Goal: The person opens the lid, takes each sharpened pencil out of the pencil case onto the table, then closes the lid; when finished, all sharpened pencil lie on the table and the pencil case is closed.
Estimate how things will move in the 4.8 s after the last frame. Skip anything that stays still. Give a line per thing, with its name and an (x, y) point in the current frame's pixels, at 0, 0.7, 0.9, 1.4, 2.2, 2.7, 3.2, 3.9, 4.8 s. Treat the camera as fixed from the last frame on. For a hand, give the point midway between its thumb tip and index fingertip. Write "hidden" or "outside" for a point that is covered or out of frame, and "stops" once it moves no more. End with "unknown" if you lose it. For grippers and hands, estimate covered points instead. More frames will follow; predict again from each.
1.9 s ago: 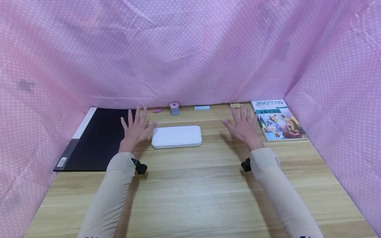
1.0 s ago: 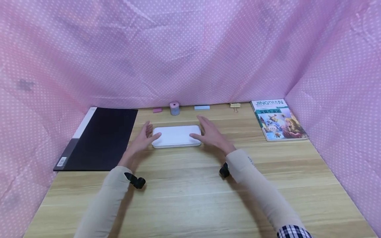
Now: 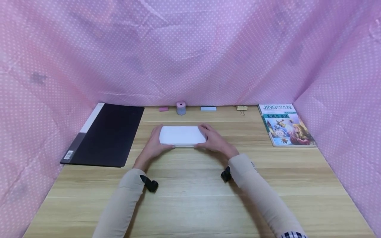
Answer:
right hand: (195, 136) (195, 137) (195, 137) (195, 137) (196, 133) (197, 126) (205, 117) (204, 117) (192, 135)

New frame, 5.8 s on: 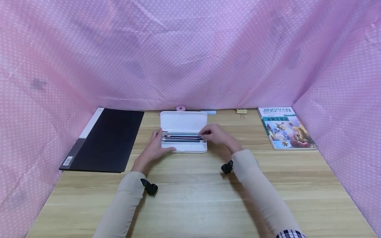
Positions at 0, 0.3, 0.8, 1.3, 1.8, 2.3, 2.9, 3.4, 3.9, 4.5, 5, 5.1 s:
dark blue pencil: (186, 136) (209, 136) (234, 136) (232, 137) (233, 137) (244, 141) stops
dark blue pencil: hidden hidden hidden hidden hidden hidden hidden (186, 139) (204, 138) (234, 140) (235, 143) (235, 143)
right hand: (199, 137) (217, 135) (241, 135) (239, 135) (238, 135) (214, 134) (193, 142) (194, 141) (211, 138) (242, 141) stops

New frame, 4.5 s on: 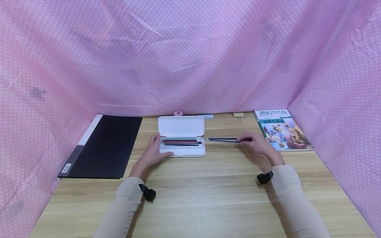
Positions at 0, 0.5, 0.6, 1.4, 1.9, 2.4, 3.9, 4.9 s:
dark blue pencil: (228, 141) (230, 144) (230, 144) (228, 145) (228, 150) stops
dark blue pencil: hidden hidden hidden hidden hidden hidden (226, 147) (230, 154)
right hand: (239, 143) (240, 145) (240, 145) (238, 142) (205, 141) (190, 146) (238, 145) (242, 150)

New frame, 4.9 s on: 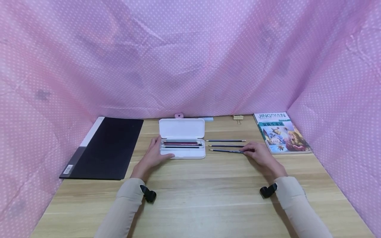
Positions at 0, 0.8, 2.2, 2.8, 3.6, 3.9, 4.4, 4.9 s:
red pencil: (182, 144) (182, 144) (181, 146) (189, 143) (229, 151) (232, 157) stops
right hand: (242, 152) (220, 143) (190, 147) (202, 143) (241, 154) (246, 159) stops

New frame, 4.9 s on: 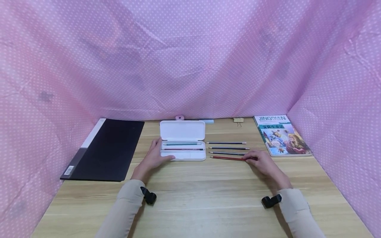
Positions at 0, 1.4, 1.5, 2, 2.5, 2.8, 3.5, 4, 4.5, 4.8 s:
teal pencil: (184, 144) (184, 144) (184, 144) (184, 144) (182, 148) (183, 148) (200, 144) (223, 155) (235, 165) (234, 167)
right hand: (245, 160) (198, 146) (193, 147) (185, 149) (188, 149) (188, 150) (207, 146) (231, 158) (245, 168) (244, 169)

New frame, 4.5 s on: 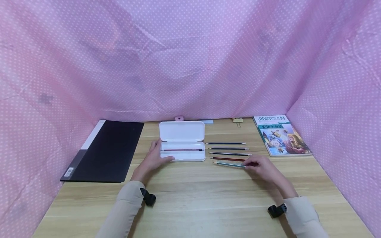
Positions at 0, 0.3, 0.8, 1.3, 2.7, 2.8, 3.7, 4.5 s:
pink pencil: (182, 149) (182, 149) (182, 149) (182, 149) (181, 150) (181, 150) (182, 150) (208, 151)
right hand: (244, 168) (243, 169) (243, 168) (244, 167) (189, 151) (189, 151) (190, 151) (219, 154)

